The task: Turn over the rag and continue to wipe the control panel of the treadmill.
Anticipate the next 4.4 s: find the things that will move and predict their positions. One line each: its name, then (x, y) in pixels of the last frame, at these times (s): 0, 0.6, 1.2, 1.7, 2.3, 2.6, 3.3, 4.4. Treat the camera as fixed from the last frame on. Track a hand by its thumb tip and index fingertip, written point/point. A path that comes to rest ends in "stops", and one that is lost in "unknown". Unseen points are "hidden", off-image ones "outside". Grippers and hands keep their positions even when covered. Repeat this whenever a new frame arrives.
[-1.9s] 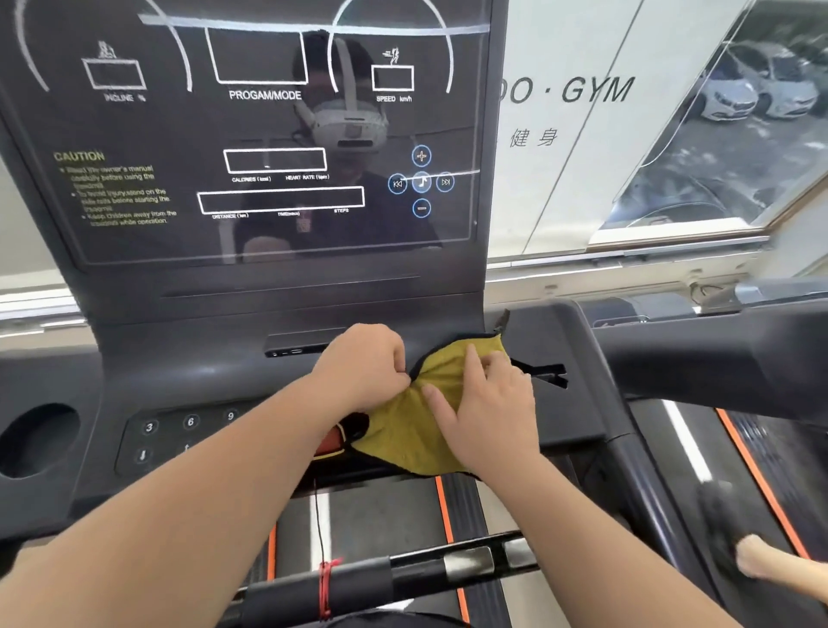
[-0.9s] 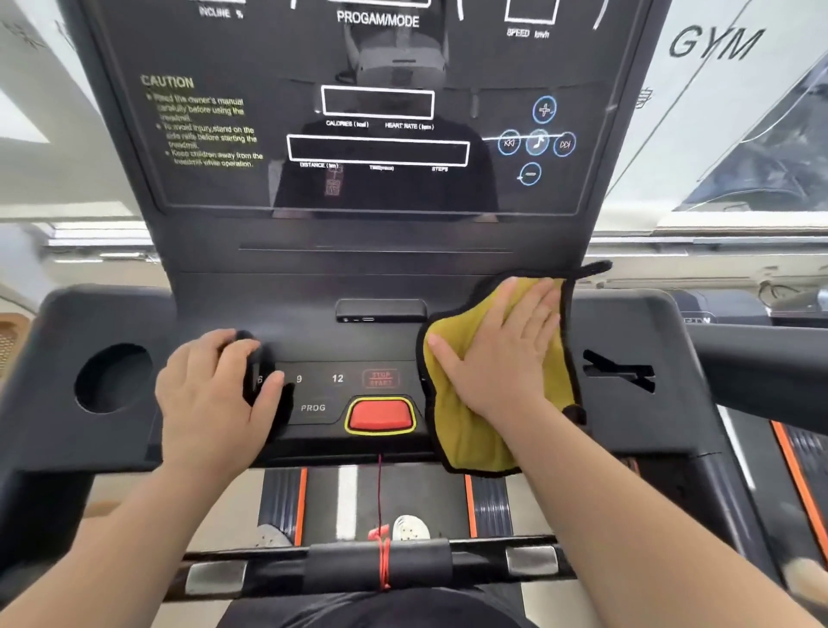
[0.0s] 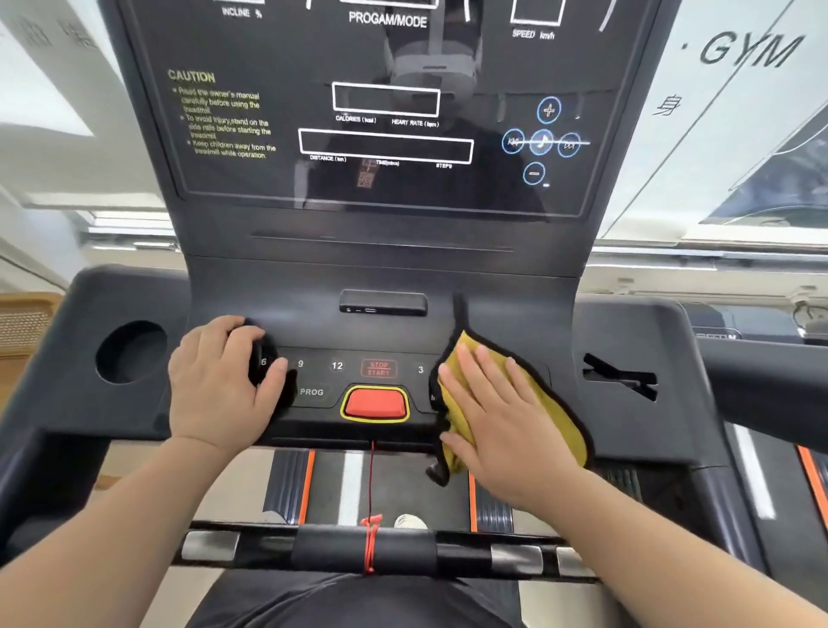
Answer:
yellow rag with black trim: (505, 404) (454, 414) (351, 390) (437, 379) (318, 380) (291, 376) (259, 370) (307, 382)
left hand: (276, 358)/(256, 340) (266, 360)/(256, 340) (173, 377)/(173, 368) (175, 371)/(177, 362) (152, 365)/(161, 356) (120, 357)/(126, 341) (114, 354)/(122, 333) (113, 351)/(126, 327)
right hand: (442, 429)/(445, 367) (387, 439)/(399, 380) (254, 407)/(297, 341) (401, 314)/(479, 293) (226, 426)/(212, 378) (202, 357)/(233, 300) (186, 346)/(244, 287) (241, 411)/(250, 340)

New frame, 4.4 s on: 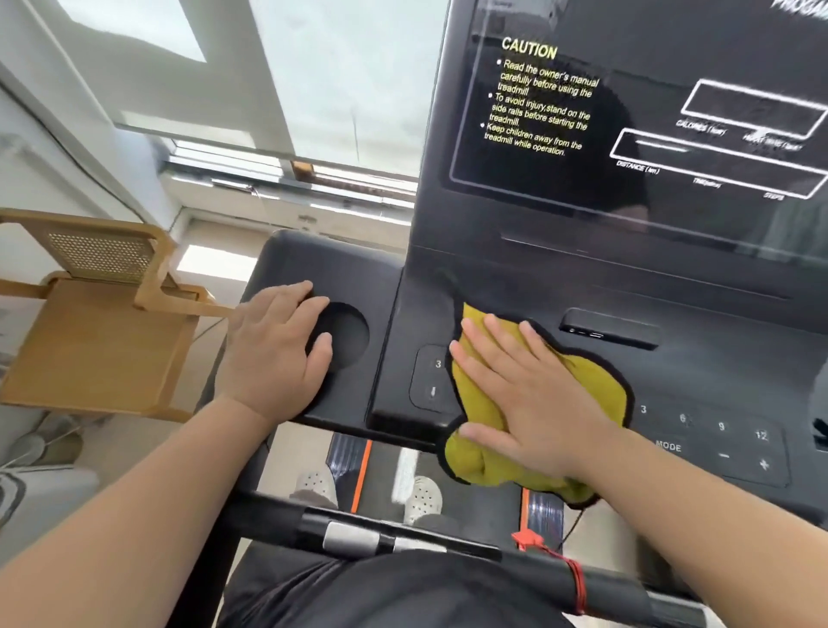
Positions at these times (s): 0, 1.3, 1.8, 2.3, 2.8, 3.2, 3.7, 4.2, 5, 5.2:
yellow rag with black trim: (533, 407) outside (553, 202) outside (564, 172) outside (566, 163) (594, 70) outside (753, 23)
left hand: (322, 335)/(320, 306) (431, 68)/(447, 36) (408, 14)/(442, 16) (408, 51)/(425, 54) (420, 44)/(442, 32) (418, 55)/(451, 63) (418, 69)/(451, 79) (422, 84)/(424, 80) (513, 95)/(456, 36) (547, 110)/(473, 32)
right hand: (458, 424)/(456, 344) outside (473, 242)/(448, 142) outside (491, 196)/(448, 116) outside (485, 177)/(455, 77) (485, 92)/outside outside outside

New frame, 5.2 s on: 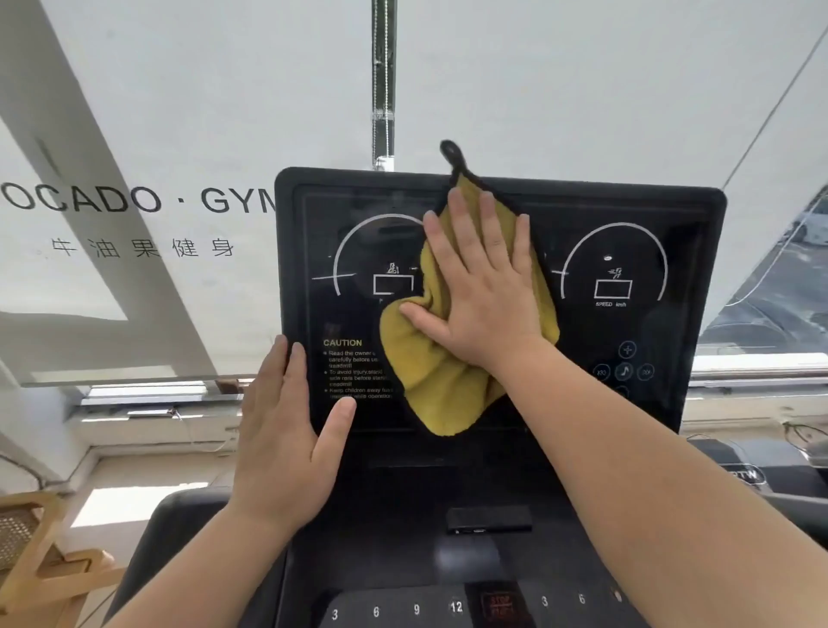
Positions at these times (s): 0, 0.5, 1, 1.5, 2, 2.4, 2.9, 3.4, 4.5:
yellow rag with black trim: (468, 311) (417, 308) (546, 408) (467, 425) (563, 310) (517, 359) (502, 293) (652, 346) (633, 292)
left hand: (344, 398)/(298, 342) (355, 406)/(292, 334) (387, 463)/(353, 385) (393, 448)/(366, 373) (419, 416)/(387, 343) (429, 421)/(404, 369) (426, 414)/(403, 371) (469, 432)/(449, 386) (503, 410)/(477, 363)
right hand: (405, 302)/(435, 213) (332, 294)/(387, 207) (468, 431)/(497, 337) (392, 443)/(409, 360) (487, 279)/(565, 201) (452, 362)/(449, 297) (432, 269)/(467, 191) (577, 341)/(595, 266) (549, 255)/(651, 181)

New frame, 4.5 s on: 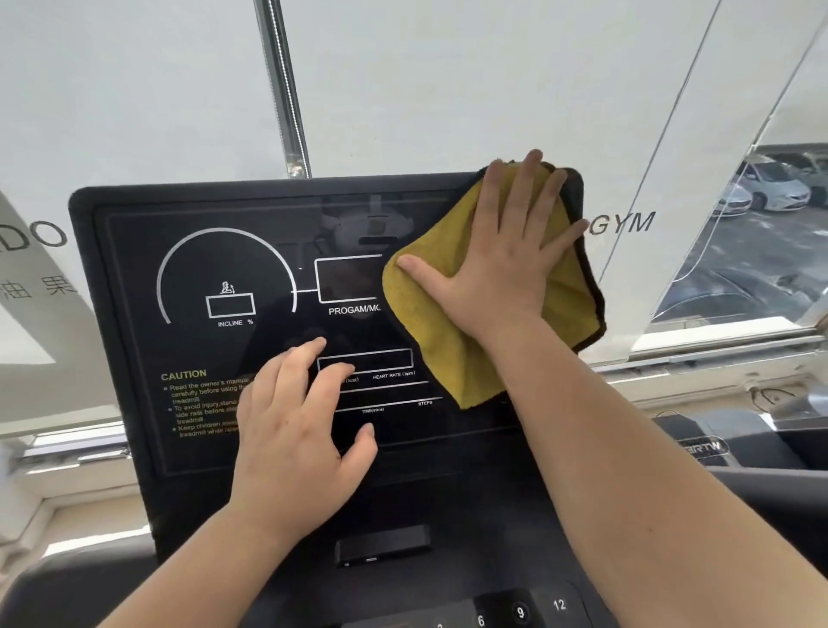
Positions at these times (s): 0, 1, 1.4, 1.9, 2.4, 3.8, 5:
yellow rag with black trim: (495, 285) (479, 389) (510, 373) (494, 501) (447, 545) (394, 408) (219, 545)
left hand: (363, 429)/(340, 379) (361, 439)/(341, 387) (334, 452)/(325, 399) (293, 567)/(282, 509) (263, 599)/(253, 524) (235, 551)/(223, 469) (113, 600)/(107, 551)
right hand: (399, 255)/(500, 165) (395, 388)/(441, 293) (452, 339)/(533, 272) (446, 491)/(501, 417) (347, 553)/(367, 477) (321, 388)/(342, 323) (145, 571)/(124, 505)

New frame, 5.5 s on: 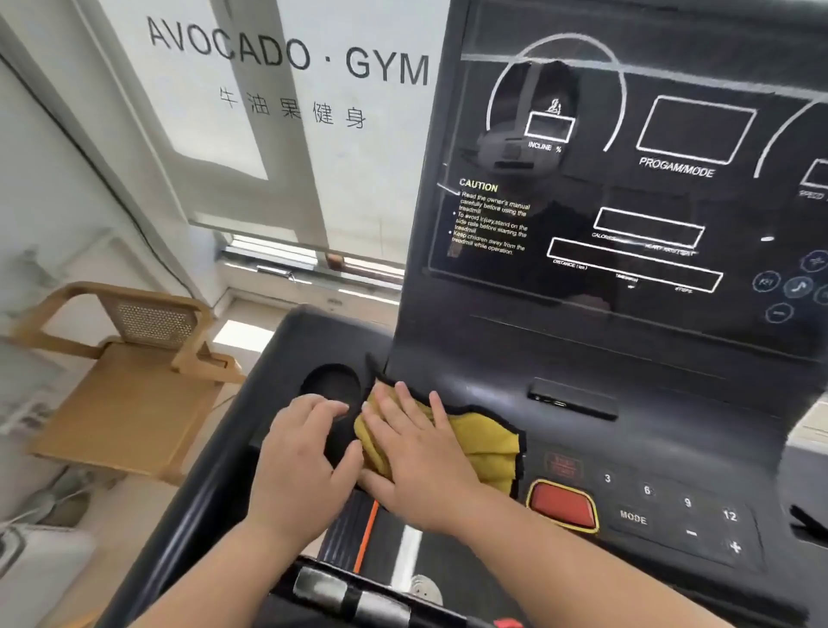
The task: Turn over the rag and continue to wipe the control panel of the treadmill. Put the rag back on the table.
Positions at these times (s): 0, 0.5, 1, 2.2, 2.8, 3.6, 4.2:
yellow rag with black trim: (437, 447) (426, 476) (288, 551) hidden hidden hidden hidden
left hand: (354, 444)/(346, 414) (378, 482)/(357, 492) (187, 504)/(192, 519) unknown
right hand: (353, 463)/(362, 399) (428, 465)/(440, 437) (368, 489)/(363, 465) unknown

